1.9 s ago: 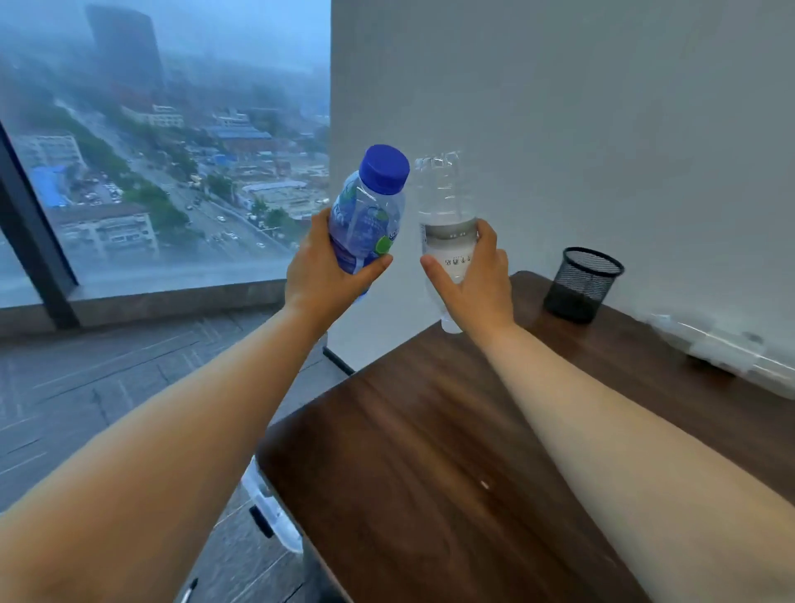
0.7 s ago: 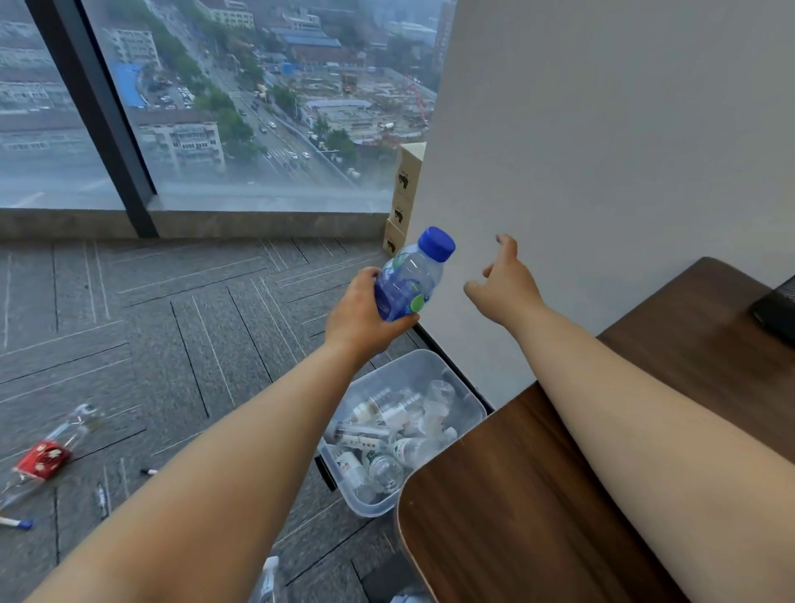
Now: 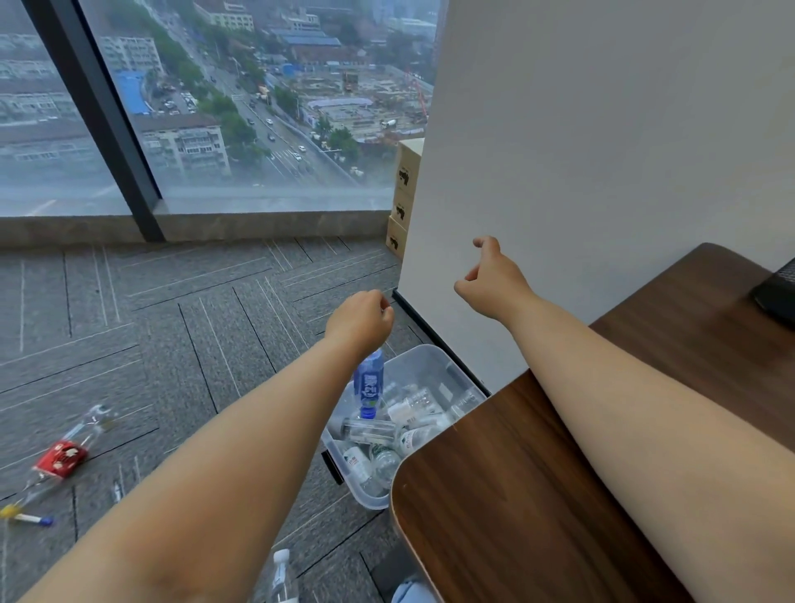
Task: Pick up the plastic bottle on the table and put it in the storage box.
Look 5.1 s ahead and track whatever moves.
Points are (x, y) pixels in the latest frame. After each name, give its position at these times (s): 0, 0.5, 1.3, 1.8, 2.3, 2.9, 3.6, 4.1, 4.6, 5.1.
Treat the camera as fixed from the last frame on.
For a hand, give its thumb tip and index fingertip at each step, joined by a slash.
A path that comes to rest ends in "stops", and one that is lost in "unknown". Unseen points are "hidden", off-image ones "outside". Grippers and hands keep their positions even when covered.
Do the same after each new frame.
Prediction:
clear bottle with white label: outside outside outside outside outside outside outside (744, 180) (341, 263) (350, 323)
clear bottle with white label: hidden hidden outside outside outside outside outside (749, 311) (443, 322) (440, 422)
left hand: (388, 304)/(383, 307) (391, 266)/(393, 279) outside outside outside outside outside (778, 226)/(718, 72) (368, 256)/(318, 229) (365, 317)/(334, 303)
right hand: (460, 280)/(475, 242) (472, 263)/(470, 249) outside outside outside outside outside (776, 312)/outside (425, 309)/(454, 301) (445, 264)/(480, 261)

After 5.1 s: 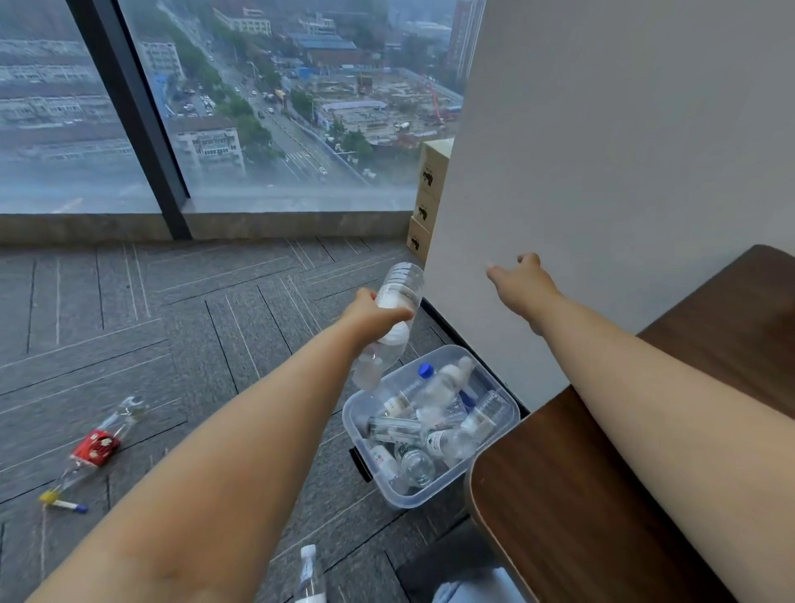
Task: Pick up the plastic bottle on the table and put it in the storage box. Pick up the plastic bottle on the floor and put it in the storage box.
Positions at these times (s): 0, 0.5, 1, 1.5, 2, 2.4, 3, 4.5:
clear bottle with white label: (390, 321) (401, 340) (396, 436) (396, 436) hidden hidden hidden hidden
left hand: (409, 314)/(376, 300) (424, 339)/(386, 325) (399, 343)/(398, 352) (401, 300)/(404, 315) (249, 492)/(255, 502) outside unknown
right hand: (493, 262)/(525, 259) (471, 283)/(501, 262) (464, 294)/(490, 272) (453, 297)/(455, 293) (356, 479)/(341, 480) outside outside outside

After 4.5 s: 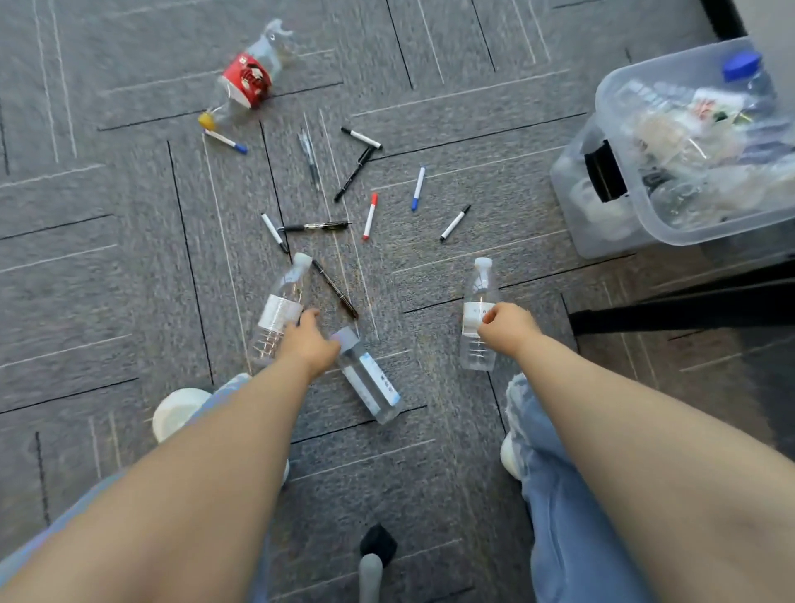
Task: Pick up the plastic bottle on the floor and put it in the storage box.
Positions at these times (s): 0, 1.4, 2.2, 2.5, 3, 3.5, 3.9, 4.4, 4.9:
clear bottle with white label: (479, 316) (441, 239) (673, 135) (794, 115) outside outside hidden hidden hidden
clear bottle with wide grey cap: (368, 375) (372, 347) (529, 147) (642, 97) (648, 141) (696, 170) (707, 157) hidden hidden
left hand: (336, 340)/(318, 310) (380, 327)/(329, 310) (539, 110)/(494, 128) (666, 39)/(609, 90) (673, 127)/(617, 129) (725, 135)/(694, 159) (716, 105)/(704, 132) (561, 121)/(570, 120) (159, 159)/(156, 162)
right hand: (484, 326)/(483, 327) (429, 260)/(457, 244) (659, 145)/(667, 163) outside (770, 151)/(777, 154) outside outside (688, 128)/(694, 115) (386, 190)/(375, 195)

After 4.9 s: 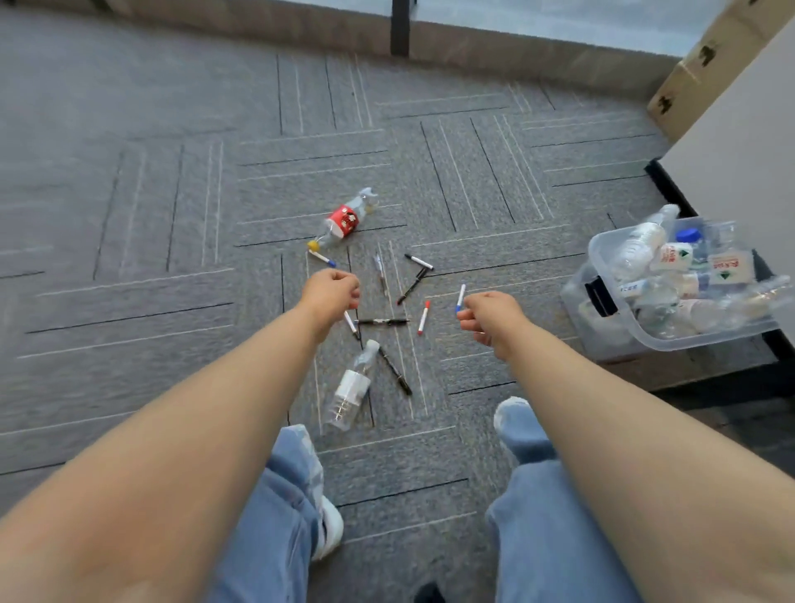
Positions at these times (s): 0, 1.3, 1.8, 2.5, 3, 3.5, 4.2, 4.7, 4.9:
clear bottle with white label: (353, 387) (354, 381) (330, 251) (285, 248) (281, 252) (280, 265) (361, 270) (478, 244) (523, 275)
red-label bottle with yellow cap: (343, 220) (343, 220) (343, 220) (343, 220) (343, 220) (348, 223) (410, 264) (554, 273) (586, 293)
left hand: (352, 281)/(358, 283) (362, 378)/(340, 361) (347, 242)/(315, 237) (296, 226)/(270, 233) (288, 234)/(267, 240) (285, 242)/(266, 250) (374, 253)/(349, 255) (522, 244)/(468, 227) (572, 273)/(519, 253)
right hand: (468, 303)/(466, 305) (394, 306)/(390, 305) (402, 238)/(400, 235) (369, 240)/(367, 240) (332, 246)/(316, 231) (320, 241)/(311, 238) (415, 281)/(399, 273) (577, 302)/(581, 286) (617, 329)/(619, 308)

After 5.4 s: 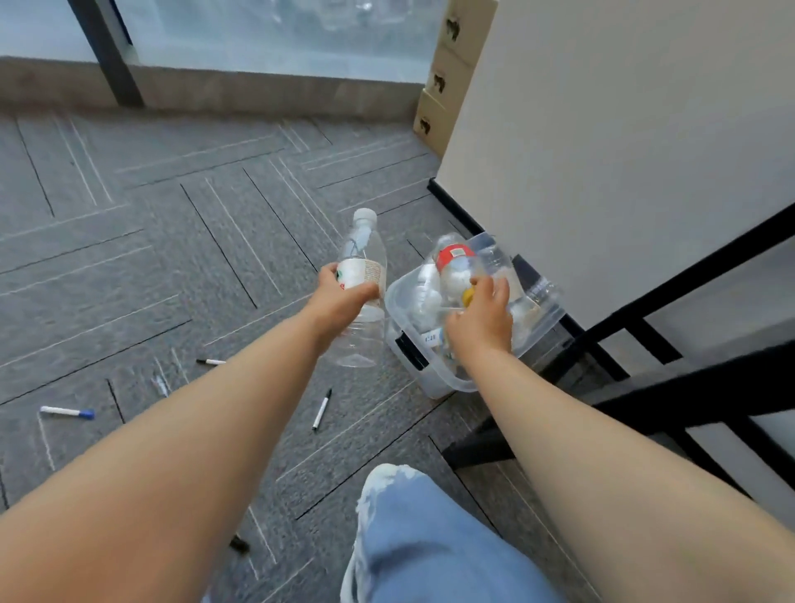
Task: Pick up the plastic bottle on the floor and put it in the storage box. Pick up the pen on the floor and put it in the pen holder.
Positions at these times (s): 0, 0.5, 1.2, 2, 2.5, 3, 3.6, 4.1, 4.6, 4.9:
clear bottle with white label: (359, 288) (412, 267) (436, 283) (428, 292) (428, 292) hidden hidden hidden hidden hidden
red-label bottle with yellow cap: (456, 264) (463, 247) (463, 247) (463, 247) (463, 247) hidden hidden hidden hidden hidden
white marker with black cap: (322, 410) (322, 410) (322, 410) (322, 410) (322, 410) (322, 410) (284, 395) (278, 390) (235, 426) (226, 426)
black marker: (238, 543) (238, 543) (238, 543) (238, 543) (238, 543) (238, 543) (228, 529) (192, 479) (110, 487) (103, 487)
white marker with red cap: (239, 433) (239, 433) (239, 433) (239, 433) (239, 433) (239, 433) (239, 433) (239, 433) (241, 430) (227, 423)
left hand: (374, 290)/(343, 265) (435, 252)/(406, 246) (440, 258)/(422, 245) (147, 408)/(154, 414) (121, 445)/(125, 448) (174, 462)/(177, 466) (215, 506)/(220, 497) (183, 460)/(182, 458) (118, 469)/(112, 491) (106, 479)/(107, 491)
right hand: (463, 313)/(473, 283) (478, 303)/(495, 293) (518, 266)/(526, 258) (276, 364)/(279, 367) (246, 405)/(238, 407) (307, 412)/(320, 417) (275, 403)/(279, 399) (274, 396)/(270, 402) (221, 436)/(244, 435) (223, 434)/(234, 433)

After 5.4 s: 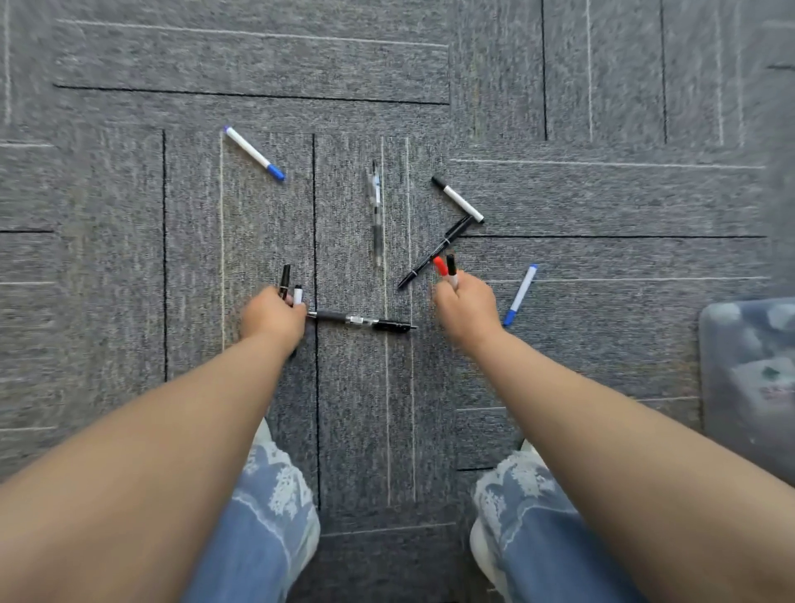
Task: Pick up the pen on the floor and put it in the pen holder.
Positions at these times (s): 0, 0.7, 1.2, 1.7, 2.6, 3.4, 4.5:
white marker with black cap: (452, 275) (528, 289) hidden hidden hidden hidden hidden
black marker: (284, 286) (317, 320) (331, 323) (348, 267) hidden hidden hidden
white marker with red cap: (443, 272) hidden hidden (433, 265) hidden (430, 184) (523, 275)
white marker with blue cap: (520, 295) (517, 295) (479, 266) (434, 274) (463, 242) (425, 190) (518, 285)
black click pen: (361, 321) (365, 320) (373, 302) (344, 248) (373, 201) (287, 169) (368, 184)
black marker: (434, 254) (434, 254) (434, 254) (457, 273) (460, 233) (417, 180) (508, 262)
clear gel pen: (375, 213) (375, 213) (375, 213) (375, 213) (397, 210) (296, 158) (390, 183)
white marker with black cap: (457, 199) (457, 199) (457, 199) (457, 199) (457, 199) (434, 192) (534, 289)
left hand: (298, 299)/(285, 306) (367, 320)/(379, 294) (365, 318)/(359, 300) (349, 273)/(342, 254) (372, 226)/(362, 198) (266, 173)/(268, 153) (391, 221)/(374, 203)
right hand: (445, 282)/(447, 303) (503, 296)/(519, 306) (481, 271)/(476, 261) (462, 275)/(448, 257) (465, 255)/(474, 241) (423, 191)/(435, 178) (497, 275)/(513, 292)

